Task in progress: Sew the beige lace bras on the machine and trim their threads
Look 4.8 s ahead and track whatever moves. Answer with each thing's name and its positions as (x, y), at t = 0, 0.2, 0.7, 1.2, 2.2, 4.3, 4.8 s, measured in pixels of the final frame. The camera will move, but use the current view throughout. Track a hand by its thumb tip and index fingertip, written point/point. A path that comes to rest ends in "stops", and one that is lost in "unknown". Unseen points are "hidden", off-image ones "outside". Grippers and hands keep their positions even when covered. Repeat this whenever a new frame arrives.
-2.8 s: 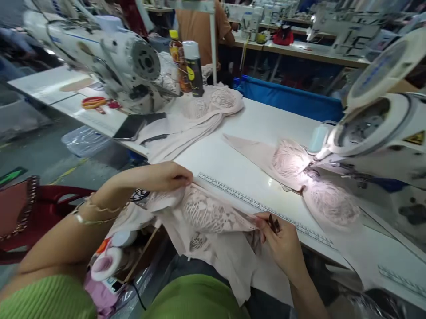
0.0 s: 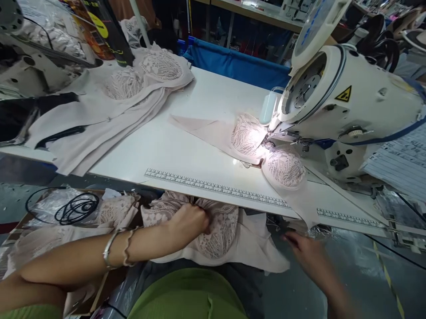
beige lace bra: (203, 241) (195, 225) stops
beige lace bra: (264, 153) (264, 153) (264, 156) (260, 152) (263, 159) (246, 139) (247, 137)
black thread snips: (285, 231) (283, 219) (280, 190) (277, 165) (276, 157) (277, 168) (276, 167)
left hand: (206, 231)/(202, 224) (234, 198)/(231, 201) (248, 157)/(249, 163) (246, 151)/(257, 153) (257, 160)/(253, 156) (253, 145)/(252, 155) (252, 147)/(253, 154)
right hand: (281, 234)/(281, 242) (296, 200)/(281, 201) (281, 156)/(279, 155) (285, 162)/(264, 152) (273, 156)/(280, 161) (274, 156)/(261, 154) (273, 155)/(262, 153)

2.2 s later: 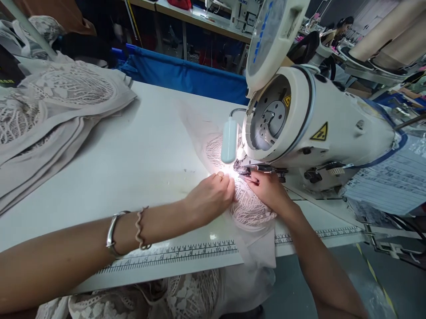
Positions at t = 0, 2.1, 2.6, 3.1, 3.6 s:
beige lace bra: (238, 188) (214, 168) (215, 165) (213, 162) (212, 160)
black thread snips: (252, 181) (255, 201) stops
left hand: (232, 193)/(227, 186) (223, 177)/(224, 187) (222, 180)/(225, 186) (223, 181)/(224, 188) (230, 187)/(229, 184)
right hand: (249, 179)/(257, 186) (249, 186)/(235, 186) (248, 184)/(236, 184) (253, 185)/(239, 190) (248, 185)/(240, 189)

